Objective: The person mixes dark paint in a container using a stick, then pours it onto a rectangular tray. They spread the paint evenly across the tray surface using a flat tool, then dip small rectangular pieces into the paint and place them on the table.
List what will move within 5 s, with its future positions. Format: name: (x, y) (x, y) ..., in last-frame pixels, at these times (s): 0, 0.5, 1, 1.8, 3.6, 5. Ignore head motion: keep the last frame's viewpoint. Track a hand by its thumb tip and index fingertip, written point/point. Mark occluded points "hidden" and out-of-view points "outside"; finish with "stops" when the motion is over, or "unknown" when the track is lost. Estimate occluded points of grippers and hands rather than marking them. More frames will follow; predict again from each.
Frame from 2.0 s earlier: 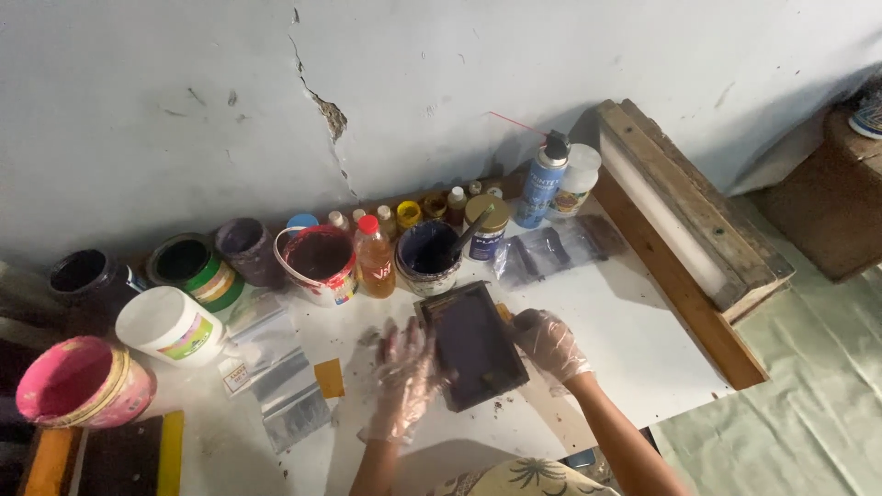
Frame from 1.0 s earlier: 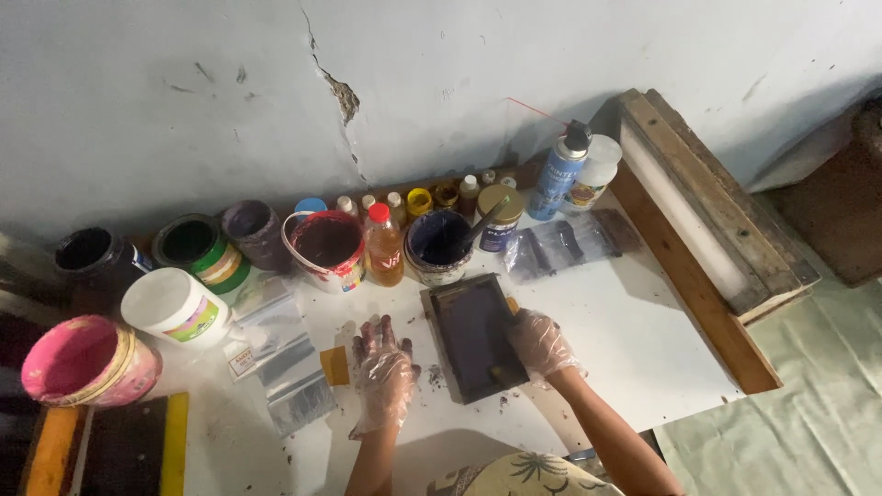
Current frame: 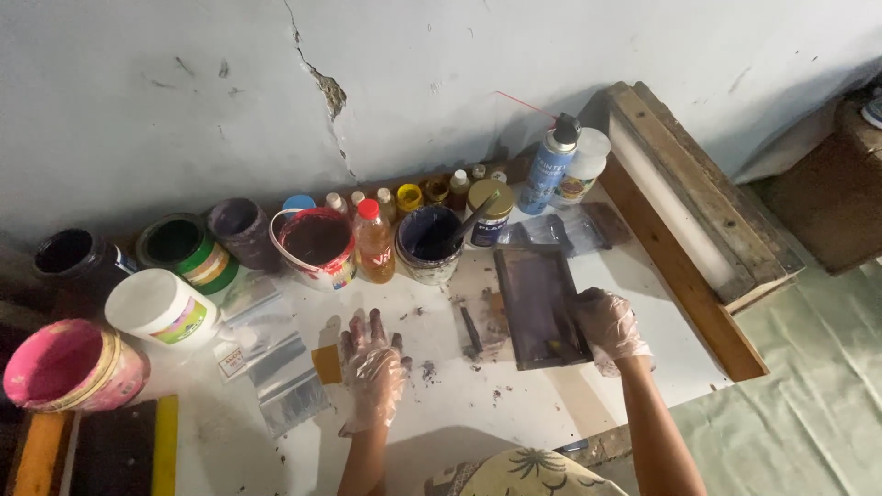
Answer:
small ink-covered wooden screen frame (tray): (542, 307) (472, 334) (423, 352) (421, 342) (423, 340) (427, 336)
small dark flat squeegee: (561, 346) (496, 371) (448, 388) (446, 375) (446, 375) (454, 370)
left hand: (407, 363)/(397, 331) (394, 348)/(381, 344) (399, 364)/(371, 356) (400, 345)/(379, 363) (367, 366)/(368, 347) (389, 346)/(374, 321)
right hand: (575, 302)/(573, 311) (505, 326)/(512, 331) (469, 331)/(470, 334) (467, 317)/(468, 321) (470, 324)/(478, 321) (448, 382)/(448, 370)

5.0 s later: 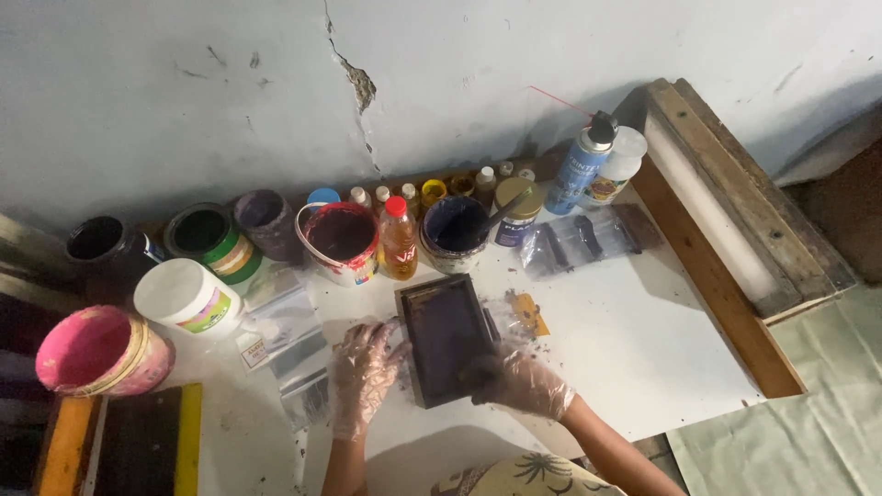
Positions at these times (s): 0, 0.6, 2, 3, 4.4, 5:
small dark flat squeegee: (474, 375) (470, 342) (461, 321) (445, 338) (461, 342) (447, 306)
left hand: (408, 347)/(394, 321) (453, 400)/(409, 323) stops
right hand: (468, 388)/(468, 375) (482, 340)/(481, 328) (463, 318)/(470, 322) (448, 338)/(464, 339) (467, 349)/(463, 351) (455, 307)/(446, 305)

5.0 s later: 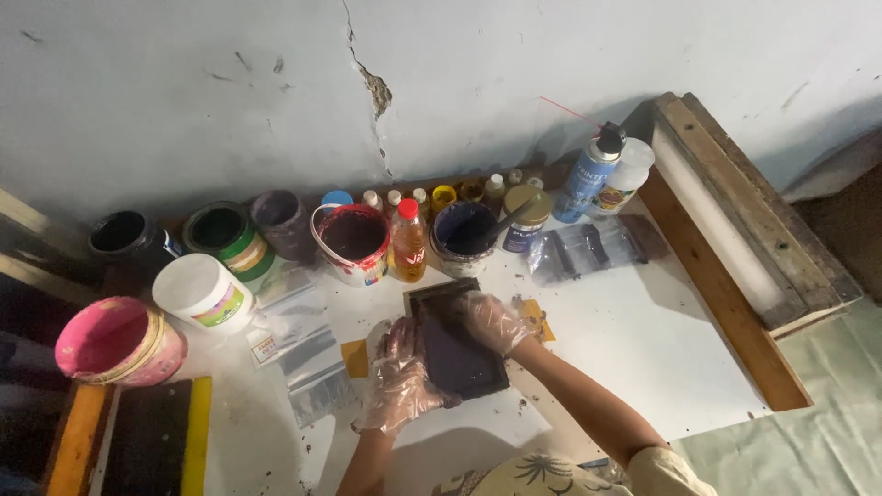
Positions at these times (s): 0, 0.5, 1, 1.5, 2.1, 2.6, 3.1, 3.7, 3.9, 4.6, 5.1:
small dark flat squeegee: (456, 309) (466, 348) (473, 367) (484, 359) (481, 348) (461, 322) (475, 344) (463, 309) (463, 327) (484, 352) (482, 378)
right hand: (465, 309)/(456, 307) (482, 346)/(473, 337) (491, 345)/(497, 345) (487, 360)/(477, 355) (469, 360)/(468, 362) (462, 320)/(457, 320) (479, 333)/(477, 339) (472, 311)/(463, 307) (457, 338)/(465, 340) (485, 348)/(482, 349) (488, 390)/(477, 376)

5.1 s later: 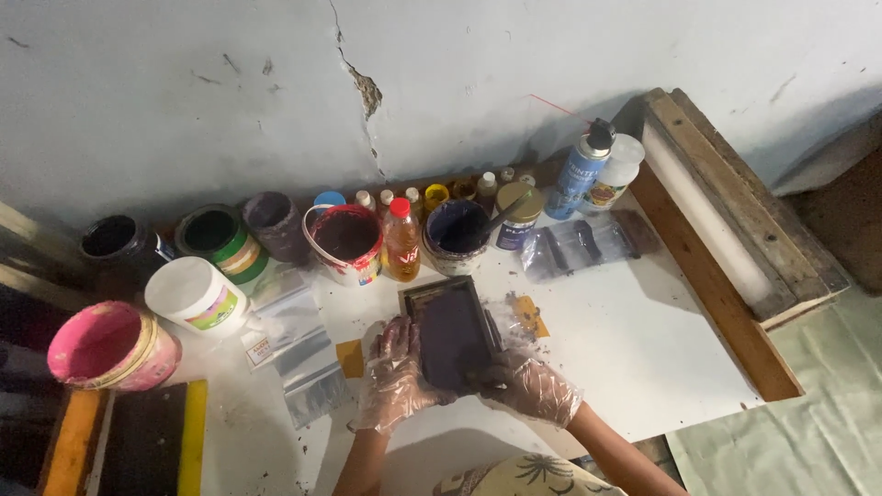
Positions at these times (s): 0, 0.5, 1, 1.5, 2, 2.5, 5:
small ink-covered wooden screen frame (tray): (451, 338) (452, 339) (453, 339) (454, 340) (452, 340) (452, 340) (480, 332)
small dark flat squeegee: (477, 378) (478, 377) (478, 377) (478, 377) (478, 377) (478, 377) (514, 371)
left hand: (455, 399)/(411, 324) (454, 395)/(411, 321) (385, 354)/(375, 324) (406, 368)/(390, 347) (404, 366)/(400, 339) (403, 364)/(401, 337) (376, 342)/(369, 326)
right hand: (482, 389)/(471, 375) (499, 345)/(497, 352) (495, 338)/(497, 335) (499, 336)/(504, 333) (493, 332)/(497, 334) (497, 334)/(503, 329) (511, 328)/(511, 315)

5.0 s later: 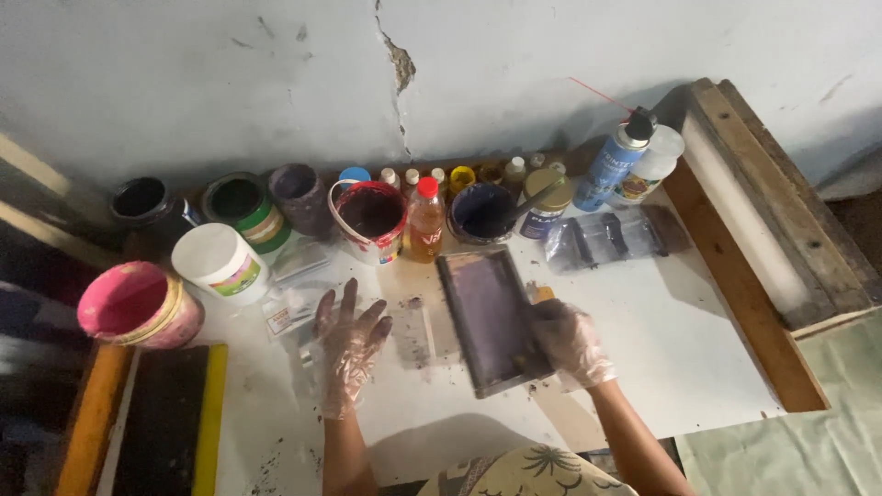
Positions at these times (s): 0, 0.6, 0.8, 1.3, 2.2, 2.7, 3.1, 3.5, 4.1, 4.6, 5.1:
small ink-covered wooden screen frame (tray): (495, 320) (427, 334) (428, 330) (427, 329) (424, 329) stops
small dark flat squeegee: (526, 361) (452, 376) (451, 370) (451, 370) (451, 370) (451, 359) (448, 336) (449, 341) (434, 328) (422, 316) (419, 318)
left hand: (390, 321)/(383, 306) (405, 341)/(379, 342) (399, 340)/(382, 338) (396, 336)/(380, 337) (400, 336)/(368, 339) (418, 374)/(379, 302) (413, 391)/(380, 308) stops
right hand: (527, 318)/(528, 304) (465, 333)/(480, 323) (474, 325)/(481, 320) (470, 327)/(473, 327) (464, 318)/(468, 321) (436, 374)/(443, 363) (438, 349)/(443, 347) (447, 356)/(445, 356) (420, 339)/(424, 347) (424, 315)/(425, 308) (413, 313)/(414, 308)

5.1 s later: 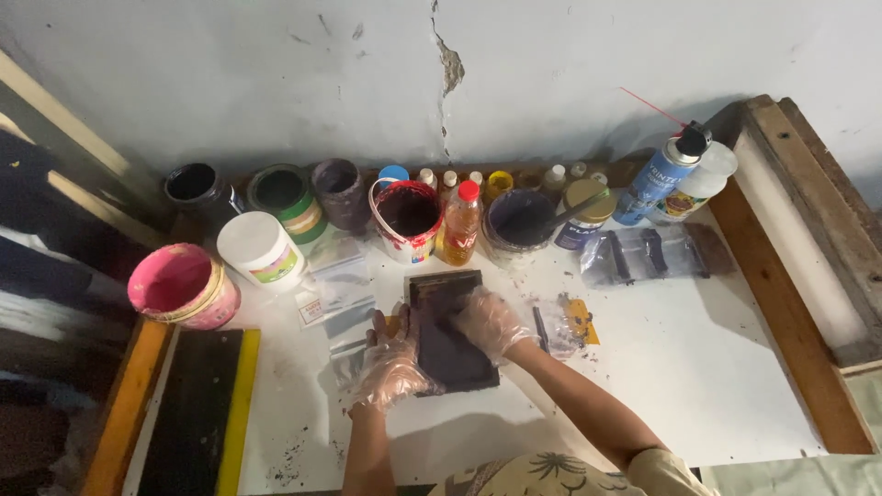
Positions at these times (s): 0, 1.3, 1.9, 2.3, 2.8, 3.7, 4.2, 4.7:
small dark flat squeegee: (451, 320) (472, 291) (467, 287) (463, 287) (463, 327) (456, 332) (466, 326) (462, 315)
left hand: (443, 393)/(414, 312) (440, 393)/(413, 313) (441, 390)/(414, 310) (439, 389)/(413, 311) (441, 389)/(412, 312) (442, 393)/(414, 311) (432, 361)/(416, 308) (443, 385)/(417, 307)
right hand: (447, 315)/(448, 310) (467, 285)/(480, 273) (458, 290)/(459, 282) (470, 269)/(473, 267) (477, 318)/(490, 310) (460, 331)/(465, 318) (476, 321)/(480, 313) (475, 301)/(485, 299)

